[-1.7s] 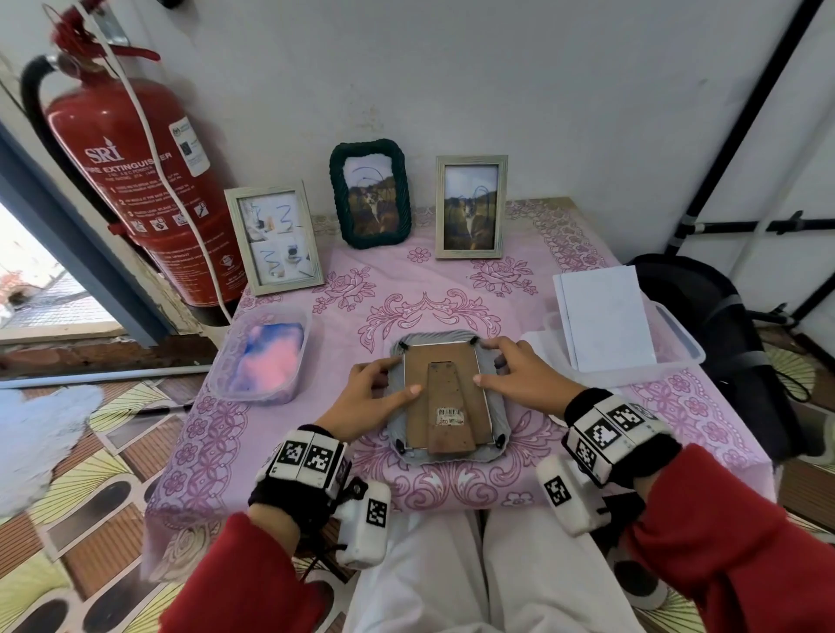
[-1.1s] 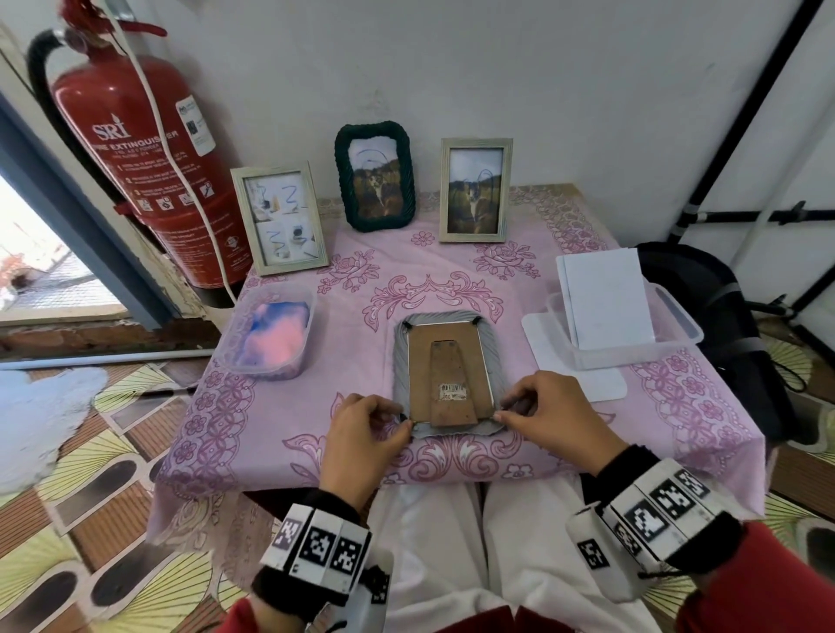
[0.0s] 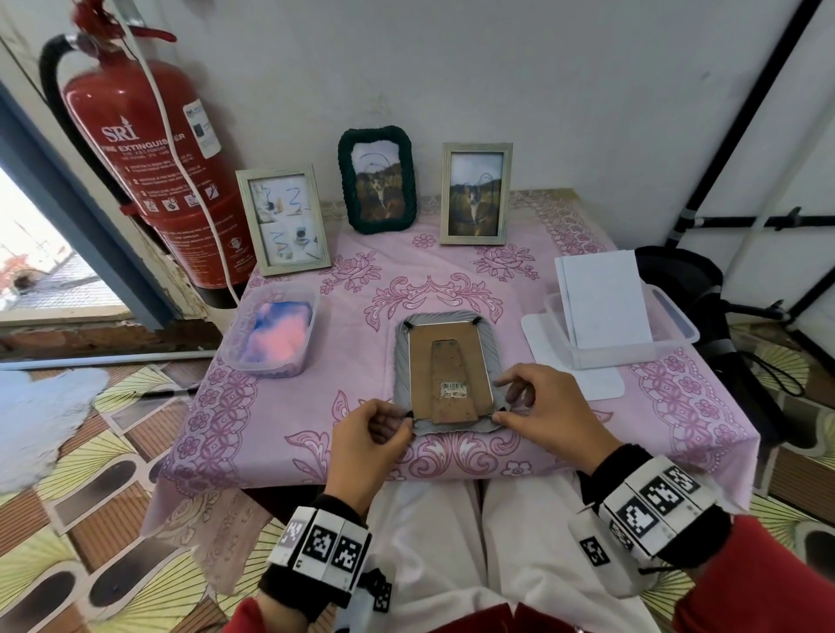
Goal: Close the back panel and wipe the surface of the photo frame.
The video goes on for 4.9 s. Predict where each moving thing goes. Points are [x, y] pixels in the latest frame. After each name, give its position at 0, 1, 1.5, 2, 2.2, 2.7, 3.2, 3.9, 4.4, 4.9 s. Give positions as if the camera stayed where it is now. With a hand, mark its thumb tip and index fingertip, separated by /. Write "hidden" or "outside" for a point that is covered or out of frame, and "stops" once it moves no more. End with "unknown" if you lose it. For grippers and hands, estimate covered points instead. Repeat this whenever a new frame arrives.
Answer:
grey rope-textured photo frame: [449, 372] [447, 365] [448, 365] [449, 364] [447, 365] [448, 365] [466, 339] [469, 305] [450, 337] [439, 361]
left hand: [409, 421]/[406, 415] [412, 412]/[410, 407] [411, 413]/[411, 413] [411, 413]/[411, 411] [413, 414]/[414, 412] [415, 398]/[396, 387] [444, 393]/[423, 365] [444, 346]/[433, 317] [417, 352]/[395, 320] [412, 369]/[388, 334]
right hand: [491, 418]/[492, 388] [496, 410]/[497, 388] [498, 410]/[489, 389] [494, 405]/[502, 408] [494, 405]/[502, 410] [492, 401]/[492, 390] [470, 353]/[462, 326] [499, 305]/[506, 276] [494, 322]/[496, 297] [471, 370]/[483, 329]

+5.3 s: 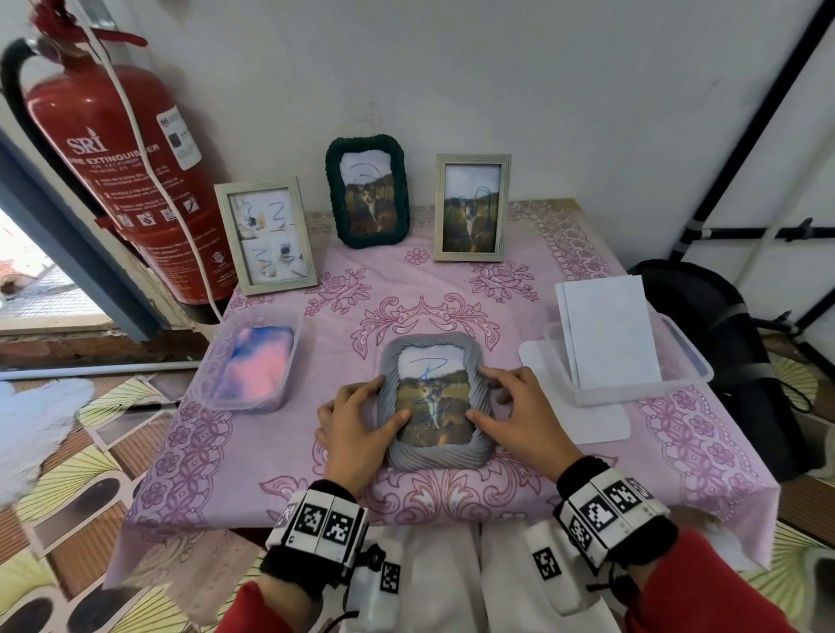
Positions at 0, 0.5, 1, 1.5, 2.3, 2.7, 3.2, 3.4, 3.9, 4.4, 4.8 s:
pink and blue cloth: [254, 364] [254, 364] [265, 361] [265, 358] [419, 345] [440, 386] [433, 389] [424, 392] [427, 421] [453, 387] [428, 392]
left hand: [408, 409]/[383, 375] [363, 382]/[356, 356] [275, 379]/[274, 348] [265, 364]/[269, 342] [421, 351]/[419, 321] [442, 405]/[445, 362] [409, 452]/[392, 351] stops
right hand: [469, 410]/[480, 366] [470, 412]/[472, 377] [470, 411]/[471, 378] [471, 412]/[472, 379] [471, 410]/[472, 376] [484, 404]/[472, 374] [447, 380]/[438, 352] [415, 414]/[410, 368] [414, 406]/[413, 406] [448, 381]/[448, 383] [427, 385]/[423, 388]

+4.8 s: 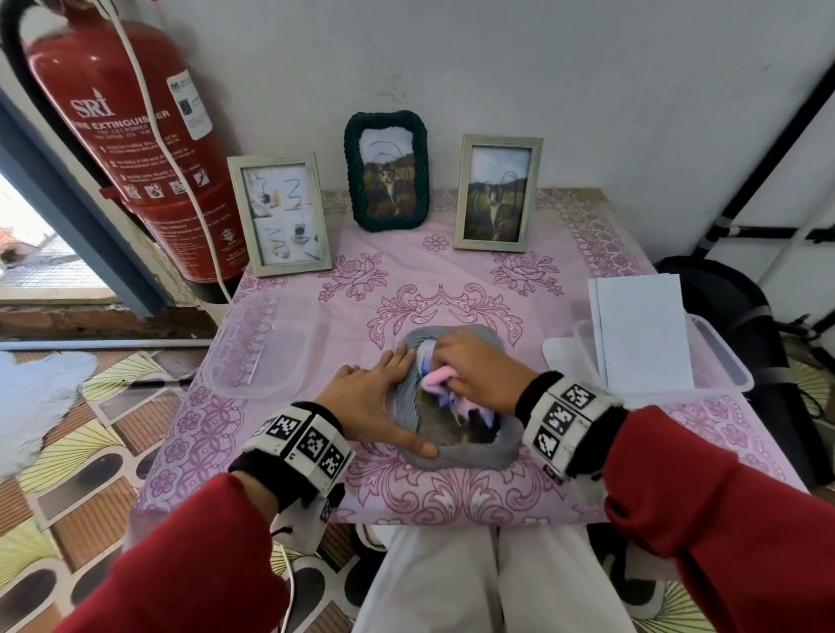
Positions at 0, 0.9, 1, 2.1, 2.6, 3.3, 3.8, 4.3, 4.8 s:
pink and blue cloth: [450, 388] [459, 359] [453, 373] [444, 362] [457, 443] [446, 359] [468, 445] [471, 368] [438, 385]
right hand: [448, 380]/[443, 382] [462, 348]/[456, 350] [458, 370]/[448, 368] [447, 356]/[441, 354] [459, 434]/[457, 445] [453, 359]/[452, 358] [470, 443]/[471, 456] [478, 373]/[478, 373] [450, 397]/[455, 403]

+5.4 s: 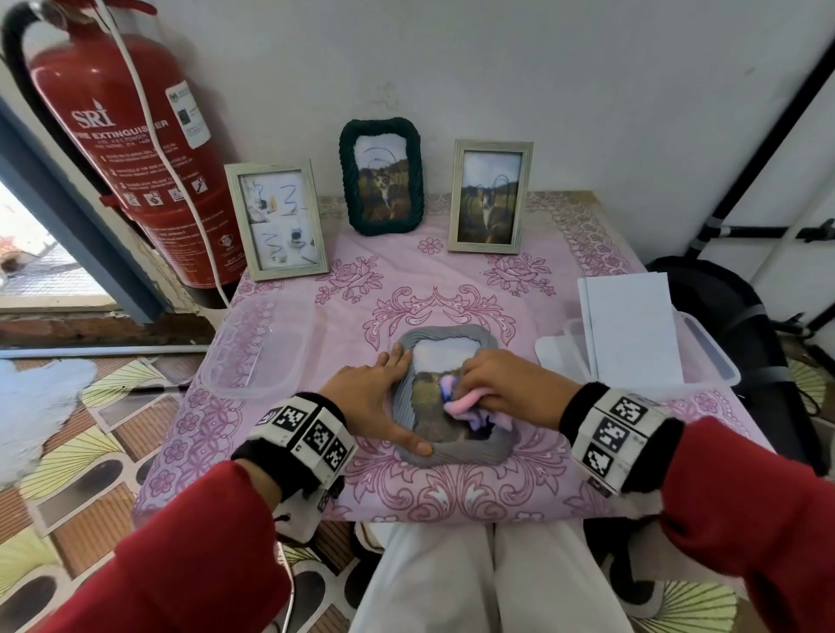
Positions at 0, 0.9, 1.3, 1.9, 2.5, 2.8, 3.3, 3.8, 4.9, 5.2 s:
grey rope-textured photo frame: [451, 394] [453, 400] [462, 412] [462, 412] [462, 412] [462, 412] [462, 412] [462, 412] [450, 398] [451, 400]
pink and blue cloth: [470, 403] [453, 374] [467, 365] [465, 366] [462, 375] [471, 376] [482, 376] [458, 379] [267, 337] [276, 351]
left hand: [426, 447]/[413, 344] [427, 445]/[410, 346] [422, 352]/[411, 357] [442, 330]/[445, 341] [442, 333]/[449, 340] [448, 344]/[447, 346] [466, 366]/[444, 328] [438, 375]/[462, 357] [268, 344]/[267, 309] [277, 363]/[275, 326]
right hand: [473, 404]/[465, 408] [458, 359]/[445, 345] [474, 355]/[505, 350] [481, 334]/[480, 334] [475, 339]/[476, 333] [484, 326]/[473, 329] [495, 319]/[490, 311] [481, 322]/[474, 318] [469, 400]/[470, 352] [469, 400]/[469, 354]

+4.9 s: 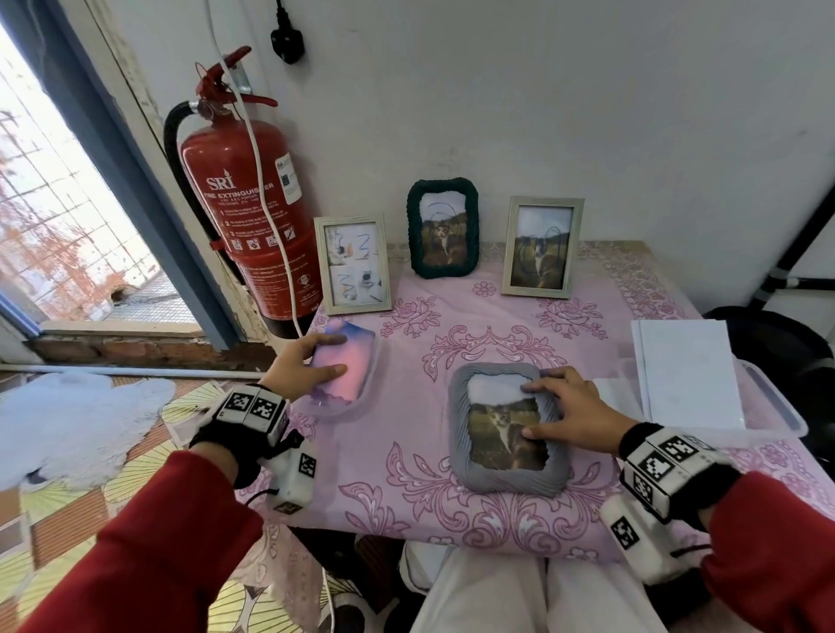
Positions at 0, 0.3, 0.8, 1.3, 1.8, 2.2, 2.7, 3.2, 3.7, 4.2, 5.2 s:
grey rope-textured photo frame: [506, 427] [507, 428] [506, 429] [507, 427] [507, 427] [511, 421] [536, 393] [566, 375] [594, 372] [647, 325] [673, 192]
pink and blue cloth: [344, 362] [349, 375] stops
left hand: [342, 369]/[342, 338] [347, 386]/[346, 354] [357, 385]/[360, 350] [408, 325]/[413, 303] [471, 415]/[454, 379] [476, 395]/[454, 372] [496, 367]/[480, 336] [516, 350]/[499, 324] [536, 349]/[524, 316] [579, 305]/[569, 273] [638, 169]/[634, 143]
right hand: [522, 433]/[523, 388] [522, 433]/[522, 390] [521, 433]/[521, 390] [522, 433]/[522, 390] [539, 426]/[549, 385] [538, 429]/[554, 386] [564, 388]/[584, 350] [596, 368]/[619, 325] [651, 329]/[655, 312] [716, 285]/[715, 273] [714, 165]/[728, 158]

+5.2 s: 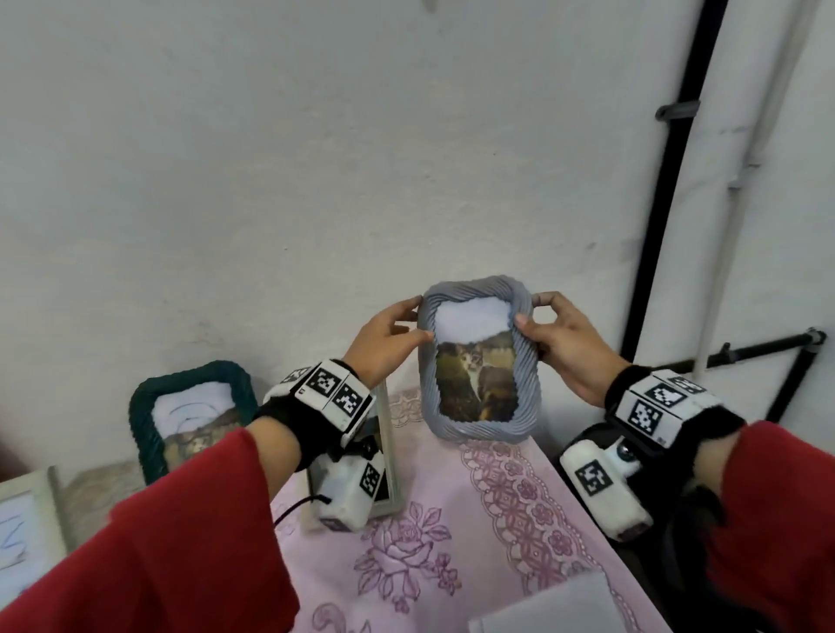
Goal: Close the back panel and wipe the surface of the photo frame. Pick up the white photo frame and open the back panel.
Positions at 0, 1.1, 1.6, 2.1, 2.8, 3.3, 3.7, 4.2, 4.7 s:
grey rope-textured photo frame: [478, 359] [462, 392] stops
off-white frame with cat photo: [359, 457] [359, 457] [359, 457] [342, 450] [293, 504] outside outside outside outside
left hand: [431, 330]/[422, 293] [427, 371]/[424, 338] [372, 344]/[362, 311] [310, 412]/[281, 391] [226, 412]/[230, 415] outside outside outside outside
right hand: [515, 315]/[526, 307] [492, 375]/[507, 360] [494, 311]/[504, 287] [372, 412]/[393, 374] [344, 400]/[362, 386] outside outside outside outside

